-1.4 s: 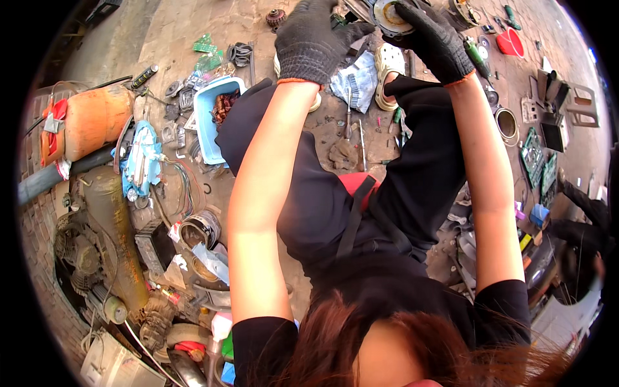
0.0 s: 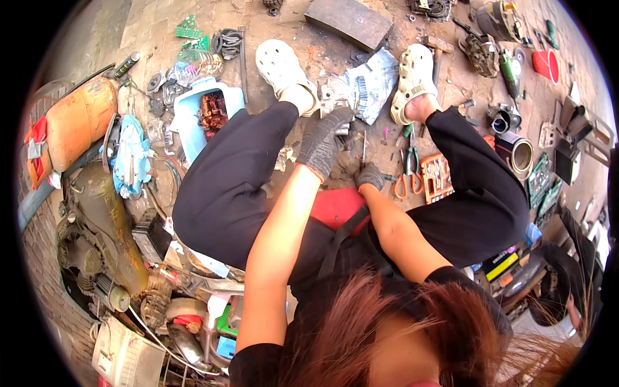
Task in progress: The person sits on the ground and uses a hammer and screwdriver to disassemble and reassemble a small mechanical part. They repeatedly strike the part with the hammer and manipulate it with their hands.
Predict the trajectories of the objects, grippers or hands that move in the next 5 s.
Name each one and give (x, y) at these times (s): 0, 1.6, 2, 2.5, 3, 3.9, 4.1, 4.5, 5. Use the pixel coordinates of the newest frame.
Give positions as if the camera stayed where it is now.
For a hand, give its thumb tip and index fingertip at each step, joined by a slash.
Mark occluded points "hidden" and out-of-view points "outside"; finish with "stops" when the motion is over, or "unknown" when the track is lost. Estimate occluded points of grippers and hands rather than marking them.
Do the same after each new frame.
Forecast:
metal motor part with rotor and round housing: (336, 99) (360, 93) (366, 83) (373, 60) (378, 55) (383, 61) stops
long screwdriver with brown handle: (364, 161) (411, 170) (410, 139) (420, 62) (428, 37) (408, 50) (407, 46) (403, 43) (412, 49)
left hand: (342, 110)/(346, 111) (373, 121)/(352, 102) (387, 105)/(356, 91) (395, 76)/(369, 73) (398, 66)/(371, 64) (402, 65)/(379, 68) (406, 64)/(377, 70) (407, 67)/(376, 69) (403, 64)/(367, 48)
right hand: (357, 170)/(367, 168) (435, 194)/(445, 176) (427, 149)/(438, 131) (445, 63)/(453, 51) (447, 35)/(449, 28) (412, 21)/(407, 17) (408, 16)/(404, 14) (410, 11)/(405, 10) (432, 24)/(424, 21)

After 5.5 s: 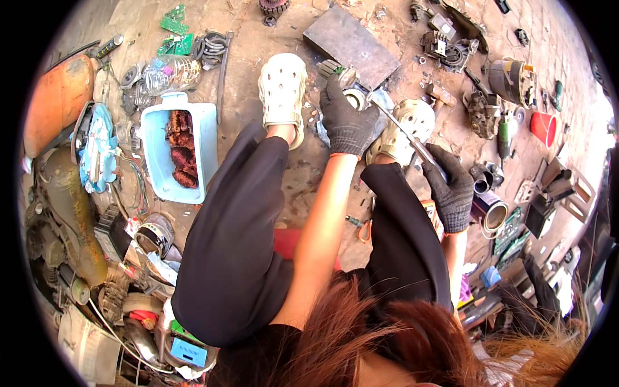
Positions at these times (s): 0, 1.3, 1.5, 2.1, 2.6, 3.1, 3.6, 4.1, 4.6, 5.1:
metal motor part with rotor and round housing: (348, 87) (399, 108) (399, 108) (397, 111) (393, 105) (401, 102) (383, 94) (426, 122) (405, 127) (425, 117)
long screwdriver with brown handle: (410, 138) (470, 127) (483, 136) (489, 138) (455, 112) (464, 114) (425, 159) (384, 201) (535, 130) (564, 185)
left hand: (370, 104)/(335, 75) (423, 122)/(409, 107) (422, 121)/(409, 105) (420, 119)/(413, 109) (421, 118)/(412, 106) (422, 122)/(396, 96) (404, 122)/(378, 85) (395, 131)/(374, 94) (419, 132)/(392, 91) (436, 115)/(428, 111)
right hand: (426, 163)/(431, 149) (606, 215)/(561, 210) (608, 232)/(563, 223) (593, 208)/(544, 210) (588, 174)/(535, 173) (587, 185)/(532, 174) (390, 171)/(402, 165) (264, 260)/(268, 229) (478, 141)/(464, 95) (591, 158)/(589, 146)

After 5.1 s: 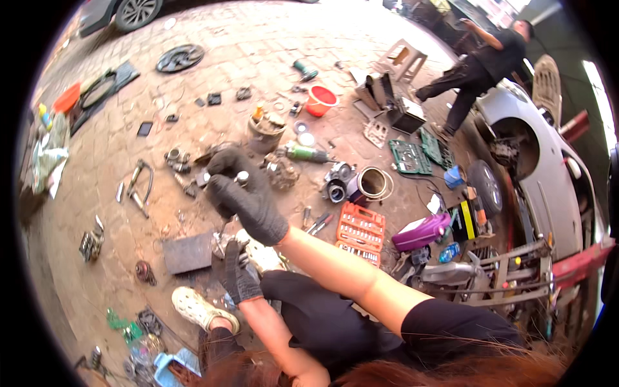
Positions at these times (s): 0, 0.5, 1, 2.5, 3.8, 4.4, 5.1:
metal motor part with rotor and round housing: (230, 248) (271, 207) hidden (343, 218) (341, 221) (336, 223) (336, 223)
long screwdriver with brown handle: (230, 205) (371, 180) hidden (400, 186) (424, 168) (413, 175) (401, 177)
left hand: (230, 241)/(230, 242) (254, 205)/(256, 200) (307, 213)/(306, 215) (371, 214)/(317, 217) (380, 214)/(326, 223) (374, 212)/(314, 227) (370, 210)/(314, 229)
right hand: (210, 178)/(212, 170) (395, 1)/(367, 67) (352, 125)/(335, 153) (455, 132)/(448, 157) (479, 137)/(470, 157) (468, 142)/(457, 165) (457, 134)/(449, 163)

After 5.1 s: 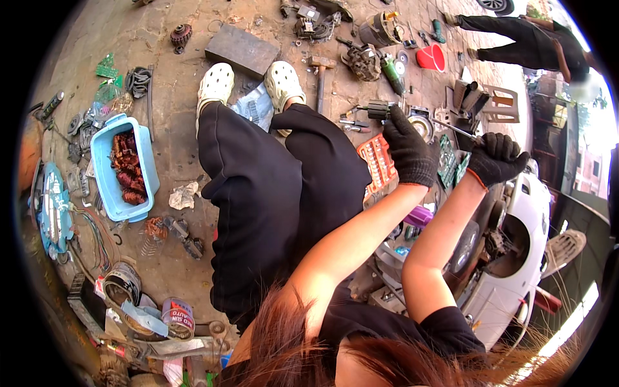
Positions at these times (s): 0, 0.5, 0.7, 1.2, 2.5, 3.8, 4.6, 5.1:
metal motor part with rotor and round housing: (406, 120) (403, 126) (397, 124) (386, 125) (401, 109) (376, 104) stops
long screwdriver with brown handle: (474, 138) (466, 139) (462, 131) (454, 122) (466, 123) (445, 108) (433, 99) (431, 102)
left hand: (434, 138)/(390, 106) (431, 140)/(387, 112) (424, 135)/(380, 112) (413, 133)/(367, 114) (417, 117)/(398, 103) (388, 107)/(367, 98) (391, 107)/(380, 103) (390, 110)/(381, 108)
right hand: (529, 152)/(510, 161) (528, 144)/(509, 154) (523, 133)/(505, 144) (496, 103)/(484, 113) (514, 114)/(499, 122) (489, 92)/(472, 99) (465, 72)/(459, 78) (459, 69)/(454, 77)

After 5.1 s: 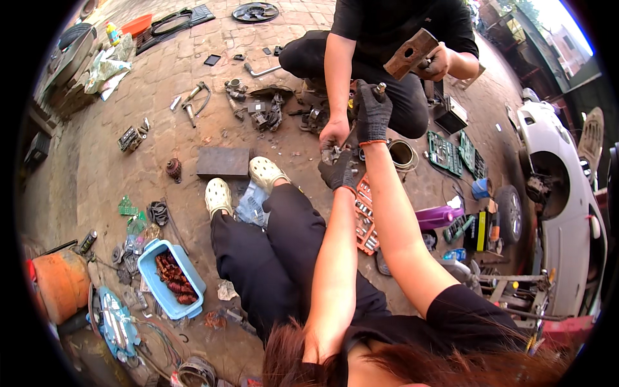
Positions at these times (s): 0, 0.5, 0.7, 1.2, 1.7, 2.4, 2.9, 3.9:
long screwdriver with brown handle: (356, 124) (359, 121) (369, 112) (368, 115) stops
left hand: (345, 148)/(338, 151) (345, 148)/(337, 149) (347, 146)/(336, 148) (347, 145)/(330, 149) (344, 147)/(327, 150) stops

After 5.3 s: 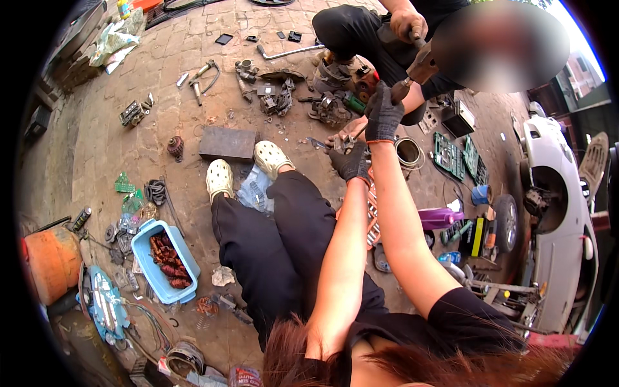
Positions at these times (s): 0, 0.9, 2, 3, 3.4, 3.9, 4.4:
long screwdriver with brown handle: (381, 110) (390, 107) (389, 106) (379, 99) (385, 102) (387, 102) (390, 100)
right hand: (382, 82)/(379, 93) (391, 78)/(389, 90) (390, 79)/(387, 90) (371, 74)/(369, 83) (381, 76)/(375, 86) (383, 75)/(380, 86) (388, 70)/(384, 83)

